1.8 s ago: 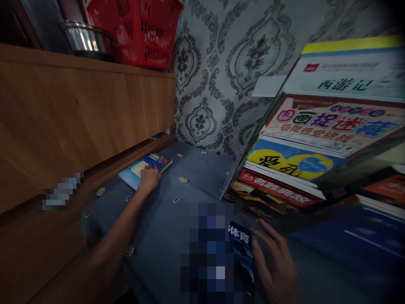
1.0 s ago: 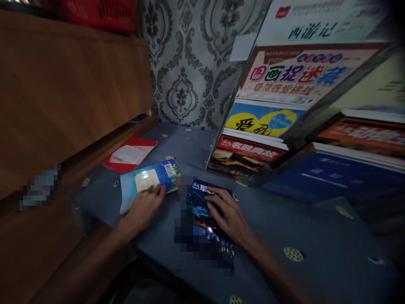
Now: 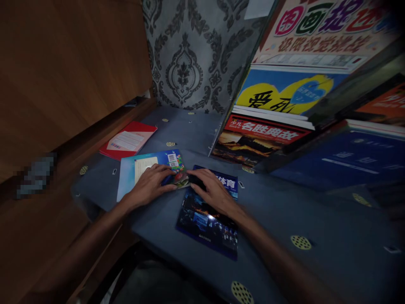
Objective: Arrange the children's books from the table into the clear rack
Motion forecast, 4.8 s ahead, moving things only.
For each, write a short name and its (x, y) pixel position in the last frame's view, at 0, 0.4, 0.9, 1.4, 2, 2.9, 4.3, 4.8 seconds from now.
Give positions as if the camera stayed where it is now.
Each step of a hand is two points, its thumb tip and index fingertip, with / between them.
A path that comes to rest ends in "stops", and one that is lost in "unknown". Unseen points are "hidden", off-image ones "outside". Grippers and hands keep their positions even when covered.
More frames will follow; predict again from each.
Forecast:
light blue children's book with cartoon carp cover: (153, 173) (152, 173) (165, 169) stops
left hand: (176, 186)/(177, 174) (173, 183)/(176, 176) (170, 177)/(178, 168) (187, 196)/(192, 193) (184, 196)/(193, 192) (190, 192)/(191, 194) stops
right hand: (191, 184)/(184, 173) (183, 173)/(178, 173) (193, 171)/(191, 174) (195, 175)/(197, 175) (200, 193)/(196, 196) (203, 193)/(198, 195) (205, 198)/(195, 206) (208, 198)/(191, 198)

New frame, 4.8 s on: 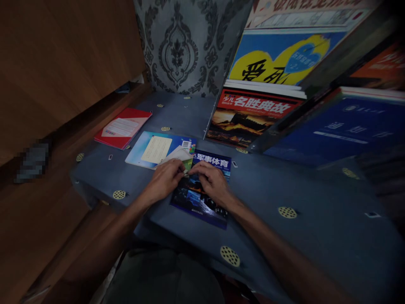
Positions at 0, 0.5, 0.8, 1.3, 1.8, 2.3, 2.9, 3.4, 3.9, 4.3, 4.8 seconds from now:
left hand: (181, 173)/(184, 172) (183, 171)/(184, 173) (181, 173)/(184, 173) (184, 171)/(185, 173) (183, 172)/(185, 174) (184, 172)/(184, 174) (181, 175)/(188, 178) (177, 184)/(189, 179) (174, 171)/(178, 166) (185, 172)/(189, 170) (178, 179)/(189, 173)
right hand: (201, 176)/(185, 176) (199, 178)/(187, 185) (201, 177)/(184, 176) (201, 177)/(184, 180) (203, 177)/(184, 177) (204, 176)/(189, 177) (201, 178)/(184, 182) (203, 177)/(184, 178) (193, 182)/(183, 180) (193, 182)/(182, 181) (208, 177)/(189, 175)

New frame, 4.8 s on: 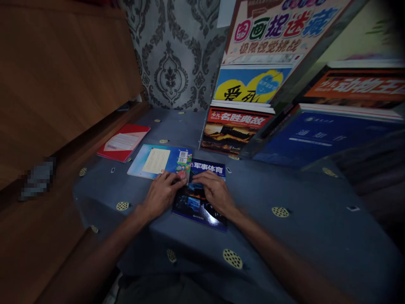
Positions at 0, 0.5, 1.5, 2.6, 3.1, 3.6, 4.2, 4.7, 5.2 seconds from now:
light blue children's book with cartoon carp cover: (160, 162) (159, 162) (158, 164) (157, 158) (155, 152) (168, 172) stops
left hand: (178, 186)/(187, 180) (176, 190)/(188, 184) (135, 181)/(135, 175) (167, 178)/(178, 171) (130, 155)/(135, 155) (166, 137)/(167, 132) (195, 192)/(203, 186) stops
right hand: (205, 183)/(188, 182) (190, 191)/(177, 179) (188, 193)/(177, 187) (183, 181)/(178, 175) (186, 152)/(185, 156) (197, 176)/(201, 174) (204, 181)/(206, 181) (203, 183)/(205, 181) (201, 184)/(203, 185)

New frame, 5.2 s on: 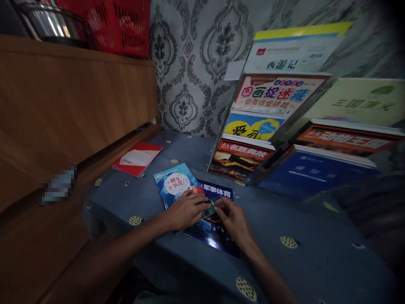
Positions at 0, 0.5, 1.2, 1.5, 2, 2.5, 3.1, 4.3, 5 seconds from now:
left hand: (204, 212)/(211, 207) (203, 211)/(211, 206) (213, 223)/(210, 211) (208, 211)/(211, 208) (206, 211)/(203, 213) (203, 214)/(201, 217) (203, 230)/(197, 218) (195, 224)/(195, 226) (194, 230)/(200, 221)
right hand: (213, 205)/(214, 207) (210, 203)/(214, 207) (211, 206)/(216, 198) (212, 208)/(217, 199) (214, 202)/(214, 201) (201, 216)/(196, 207) (201, 226)/(200, 219) (186, 192)/(189, 175) (187, 186)/(197, 173)

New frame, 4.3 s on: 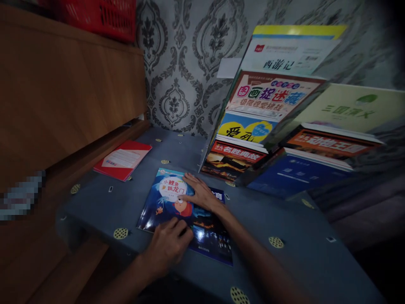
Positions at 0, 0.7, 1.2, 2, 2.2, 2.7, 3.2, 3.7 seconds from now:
left hand: (188, 233)/(188, 236) (186, 239)/(193, 230) (188, 242)/(192, 232) (162, 219)/(167, 212) (155, 205)/(160, 197) (157, 197)/(158, 187) (160, 185)/(161, 177) (160, 185)/(162, 176)
right hand: (178, 197)/(180, 177) (179, 190)/(188, 174) (191, 222)/(182, 208) (185, 245)/(182, 207) stops

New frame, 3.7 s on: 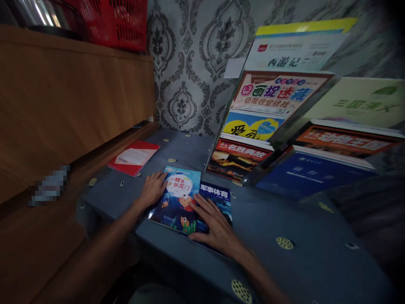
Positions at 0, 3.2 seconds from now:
light blue children's book with cartoon carp cover: (176, 198) (183, 192)
left hand: (167, 181)/(168, 174) (175, 187)/(168, 174)
right hand: (188, 238)/(188, 201) (202, 224)/(195, 211)

